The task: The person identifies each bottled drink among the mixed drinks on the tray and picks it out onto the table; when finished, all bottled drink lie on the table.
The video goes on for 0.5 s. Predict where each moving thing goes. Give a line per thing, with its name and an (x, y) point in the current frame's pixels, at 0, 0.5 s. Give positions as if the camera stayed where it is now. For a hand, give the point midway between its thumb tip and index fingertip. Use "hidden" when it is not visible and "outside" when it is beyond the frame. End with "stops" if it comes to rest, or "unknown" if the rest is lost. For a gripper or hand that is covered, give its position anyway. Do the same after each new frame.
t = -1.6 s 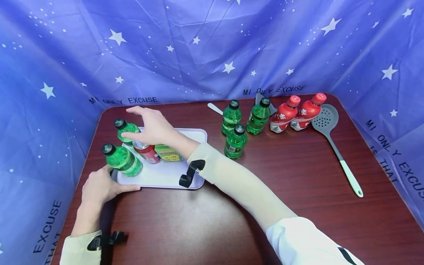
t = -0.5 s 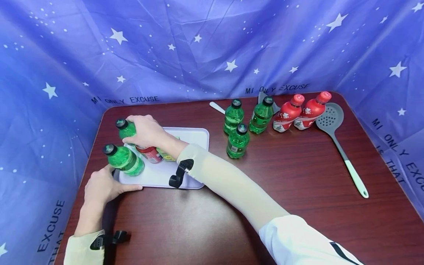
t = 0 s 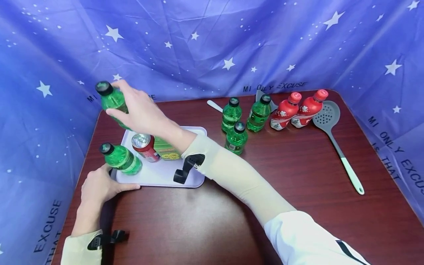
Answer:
green soda bottle with black cap: (116, 104) (134, 72)
right hand: (110, 97) (121, 59)

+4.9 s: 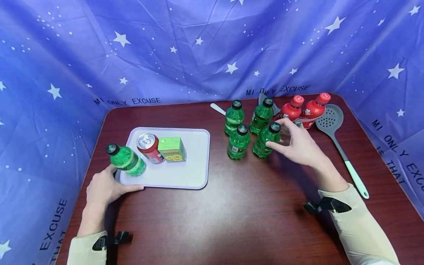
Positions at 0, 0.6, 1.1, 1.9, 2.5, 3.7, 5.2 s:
green soda bottle with black cap: (127, 160) (127, 160) (127, 160) (127, 160) (121, 161) (121, 167) (218, 94)
right hand: (275, 135) (280, 114) (230, 113) (124, 144) (110, 158) (116, 168) (220, 89)

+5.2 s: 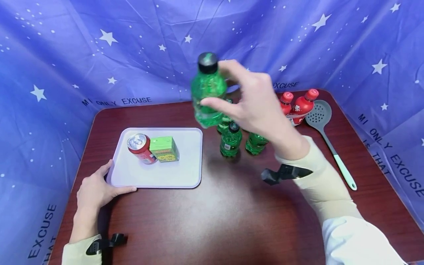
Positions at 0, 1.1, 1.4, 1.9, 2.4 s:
green soda bottle with black cap: (209, 92) (306, 99) (303, 111) (296, 123) (289, 130)
right hand: (209, 87) (316, 88) (313, 103) (306, 117) (299, 123)

